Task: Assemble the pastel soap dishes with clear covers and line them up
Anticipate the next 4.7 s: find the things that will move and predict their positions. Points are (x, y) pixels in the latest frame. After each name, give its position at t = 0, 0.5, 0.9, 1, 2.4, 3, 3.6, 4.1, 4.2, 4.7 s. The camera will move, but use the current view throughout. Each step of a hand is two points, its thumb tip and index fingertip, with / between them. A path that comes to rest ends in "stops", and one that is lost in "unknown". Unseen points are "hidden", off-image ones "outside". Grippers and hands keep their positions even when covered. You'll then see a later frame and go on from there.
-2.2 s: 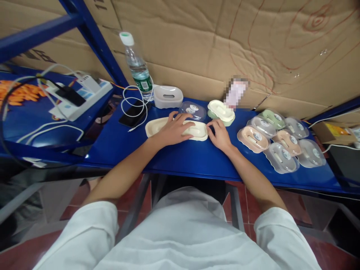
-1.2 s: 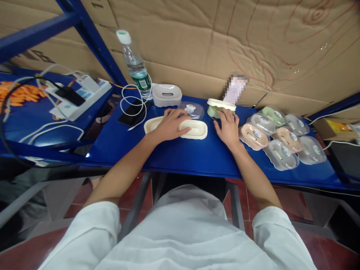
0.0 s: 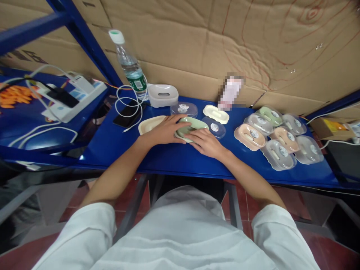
green soap dish: (191, 128) (190, 129) (189, 131) (189, 130) (191, 132) (191, 132) (270, 111) (281, 121) stops
ivory oval tray: (216, 114) (216, 114) (216, 114) (216, 114) (216, 114) (216, 114) (216, 114) (216, 114) (216, 114) (206, 114)
clear cover with sticker: (214, 127) (214, 127) (214, 127) (214, 127) (192, 130) (192, 130) (272, 109) (283, 120) stops
left hand: (187, 142)/(191, 125) (186, 142)/(191, 122) (186, 144)/(192, 124) (185, 143)/(191, 124) (189, 145)/(191, 112) (187, 138)/(192, 116) (187, 131)/(190, 124) (193, 122)/(196, 108) (189, 119)/(193, 108) (185, 111)/(187, 105)
right hand: (190, 142)/(183, 137) (193, 139)/(184, 137) (190, 144)/(182, 137) (190, 144)/(181, 139) (192, 143)/(187, 132) (194, 144)/(187, 131) (269, 116)/(276, 105) (250, 122)/(255, 110) (226, 124)/(227, 113) (206, 123)/(207, 116)

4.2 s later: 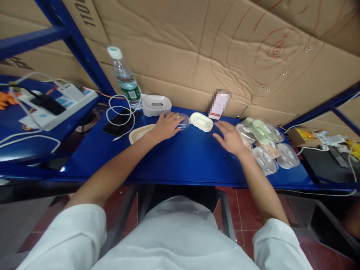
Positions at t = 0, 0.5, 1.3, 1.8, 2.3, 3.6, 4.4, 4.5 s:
beige oval tray: (144, 134) (144, 134) (147, 137) (151, 136) (151, 137) (151, 151) (159, 154) (161, 160)
ivory oval tray: (201, 121) (200, 125) (203, 126) (207, 131) stops
grey soap dish: (156, 103) (156, 103) (156, 103) (156, 103) (159, 102) (150, 147) (159, 150) (161, 156)
clear cover with sticker: (178, 121) (178, 119) (182, 135) stops
left hand: (182, 128)/(185, 118) (179, 121)/(180, 115) (150, 150)/(153, 141) (156, 143)/(155, 137) (159, 109)/(160, 103) (157, 161)/(156, 147) (156, 164)/(161, 155) (159, 169)/(164, 161)
right hand: (217, 133)/(217, 123) (198, 132)/(199, 125) (194, 138)/(193, 128) (204, 136)/(202, 128) (192, 139)/(189, 130) (172, 156)/(164, 144) (178, 151)/(173, 140) (190, 137)/(189, 125)

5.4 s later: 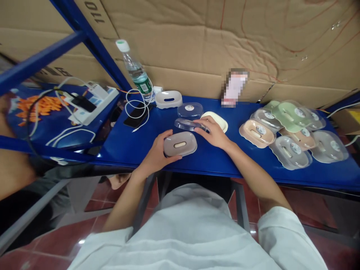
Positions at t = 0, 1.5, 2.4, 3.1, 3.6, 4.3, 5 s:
ivory oval tray: (215, 121) (193, 135) (196, 137) (189, 131) (200, 131) (198, 129) (197, 126)
grey soap dish: (180, 144) (145, 129) stops
light grey soap dish: (169, 99) (170, 101) (177, 107) (186, 103) (199, 120) (198, 119) (197, 117)
clear cover with sticker: (190, 125) (144, 127) stops
clear cover with sticker: (190, 110) (190, 110) (204, 116) (209, 114) (216, 110) (228, 117) (228, 117)
left hand: (180, 156)/(171, 131) (176, 112)/(179, 103) (176, 118)/(185, 111) (180, 112)/(183, 108) (189, 127)/(195, 126) (195, 129)/(198, 124) (192, 128)/(201, 121)
right hand: (194, 132)/(191, 124) (200, 128)/(196, 125) (208, 124)/(209, 120) (191, 142)/(187, 131) (215, 122)/(211, 115) (206, 121)/(206, 111) (203, 130)/(199, 119)

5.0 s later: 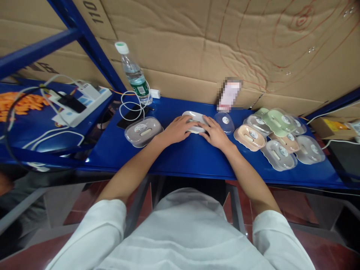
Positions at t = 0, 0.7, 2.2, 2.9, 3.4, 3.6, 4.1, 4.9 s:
light grey soap dish: (195, 121) (196, 120) (196, 126) (197, 126) (196, 127) (195, 127) (196, 128) (199, 134)
clear cover with sticker: (224, 122) (224, 122) (226, 121) (197, 121) (195, 124) (195, 124) (195, 125) (199, 130)
left hand: (189, 132)/(198, 125) (190, 129)/(193, 121) (189, 134)/(192, 127) (193, 129)/(195, 113) (191, 133)/(192, 121) (190, 134)/(190, 122) (190, 136)/(188, 122) (193, 143)/(191, 132)
right hand: (200, 134)/(197, 123) (200, 130)/(196, 123) (217, 122)/(227, 114) (201, 134)/(204, 122) (200, 136)/(200, 122) (199, 137)/(199, 119) (199, 139)/(199, 118) (205, 146)/(207, 123)

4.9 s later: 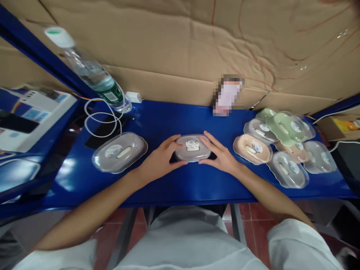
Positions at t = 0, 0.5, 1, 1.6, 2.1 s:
light grey soap dish: (192, 149) (192, 148) (193, 147) (192, 150) (189, 156)
left hand: (185, 161)/(183, 147) (183, 164)/(183, 149) (182, 163)/(182, 148) (182, 163)/(183, 150) (182, 170)/(186, 150)
right hand: (200, 164)/(201, 137) (201, 164)/(201, 137) (205, 159)/(201, 139) (204, 159)/(199, 140) (199, 170)/(194, 146)

